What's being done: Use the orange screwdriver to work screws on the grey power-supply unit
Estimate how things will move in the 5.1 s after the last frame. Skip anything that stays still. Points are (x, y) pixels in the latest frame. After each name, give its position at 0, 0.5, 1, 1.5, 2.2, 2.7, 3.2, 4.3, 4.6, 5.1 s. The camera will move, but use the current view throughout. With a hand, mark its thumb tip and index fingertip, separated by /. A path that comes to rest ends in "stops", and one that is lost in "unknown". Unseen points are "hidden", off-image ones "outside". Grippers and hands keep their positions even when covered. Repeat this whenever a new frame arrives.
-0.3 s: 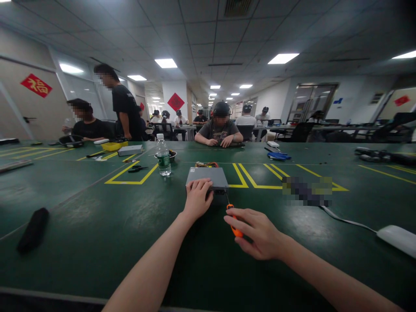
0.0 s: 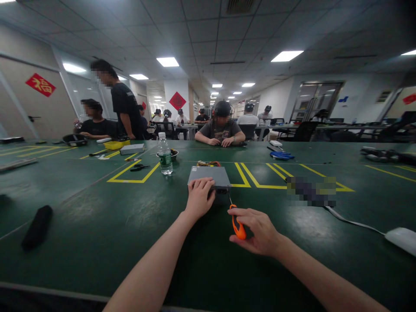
orange screwdriver: (236, 219) (236, 219) (229, 218) (227, 215) (223, 219) (220, 220) (222, 221) stops
right hand: (249, 238)/(250, 222) (247, 229)/(249, 220) (242, 228)/(240, 220) (244, 226)/(234, 222) (237, 243)/(233, 230) (237, 245)/(233, 226) (235, 252)/(235, 230) (242, 244)/(235, 221) (238, 245)/(236, 225) (237, 247)/(235, 225)

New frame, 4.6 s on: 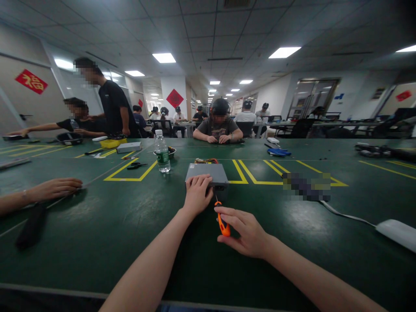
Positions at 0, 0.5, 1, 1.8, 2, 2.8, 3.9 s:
orange screwdriver: (221, 216) (222, 216) (220, 216) (220, 217) (221, 217) (235, 215) (234, 212)
right hand: (235, 240)/(234, 221) (235, 242)/(233, 220) (234, 243)/(232, 221) (234, 244)/(229, 222) (234, 243)/(232, 221) (252, 232)/(248, 215) (251, 232)/(242, 215)

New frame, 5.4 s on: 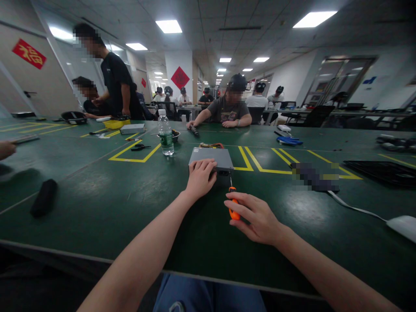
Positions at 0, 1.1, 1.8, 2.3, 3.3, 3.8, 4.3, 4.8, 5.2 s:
orange screwdriver: (233, 200) (233, 203) (233, 199) (235, 203) (222, 200) stops
right hand: (247, 221)/(240, 205) (243, 226)/(247, 209) (248, 220)/(244, 201) (247, 213)/(247, 205) (241, 210)/(230, 205) (237, 218)/(237, 210) (234, 225)/(233, 212) (236, 223)/(238, 209) (236, 224)/(236, 208)

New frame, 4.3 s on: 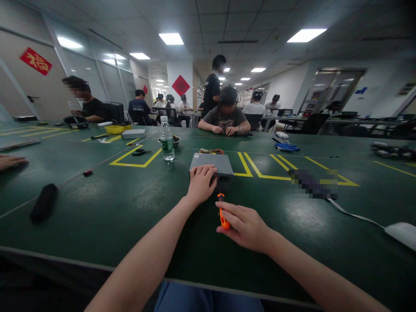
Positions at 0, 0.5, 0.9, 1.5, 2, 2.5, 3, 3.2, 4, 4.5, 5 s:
orange screwdriver: (222, 208) (225, 208) (224, 207) (222, 209) (225, 209) (239, 208) stops
right hand: (236, 231)/(234, 218) (238, 229)/(240, 214) (238, 230)/(238, 214) (236, 234)/(236, 215) (237, 231)/(236, 213) (253, 219)/(247, 208) (255, 217)/(248, 207) (255, 217)/(249, 206) (256, 226)/(249, 208) (256, 229)/(249, 210) (255, 229)/(247, 211)

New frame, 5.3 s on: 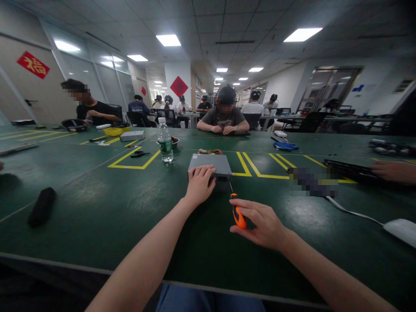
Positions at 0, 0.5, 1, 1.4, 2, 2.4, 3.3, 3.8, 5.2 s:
orange screwdriver: (236, 209) (235, 209) (236, 208) (240, 205) (239, 208) (238, 204) (231, 209) (229, 209) (221, 205)
right hand: (249, 231)/(252, 214) (248, 229)/(249, 212) (251, 218)/(249, 211) (255, 210)/(248, 209) (249, 218)/(250, 212) (255, 219)/(246, 208) (243, 212)/(244, 210) (237, 213)/(240, 209) (241, 214)/(231, 212)

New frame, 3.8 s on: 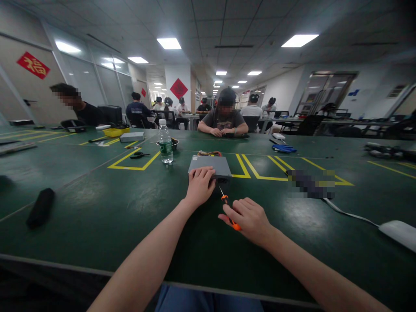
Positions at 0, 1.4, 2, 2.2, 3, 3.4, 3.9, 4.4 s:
orange screwdriver: (229, 210) (221, 206) (224, 207) stops
left hand: (229, 180)/(231, 173) (229, 180)/(232, 173) (230, 180)/(232, 173) (229, 180)/(232, 173) (233, 185)/(235, 182) (233, 185)/(235, 187) (229, 180)/(234, 173) (230, 179)/(233, 174)
right hand: (238, 214)/(240, 210) (241, 215)/(231, 213) (237, 221)/(235, 207) (236, 218)/(240, 212) (236, 215)/(241, 212) (242, 228)/(233, 216) (239, 223)/(234, 210) (237, 216)/(236, 209)

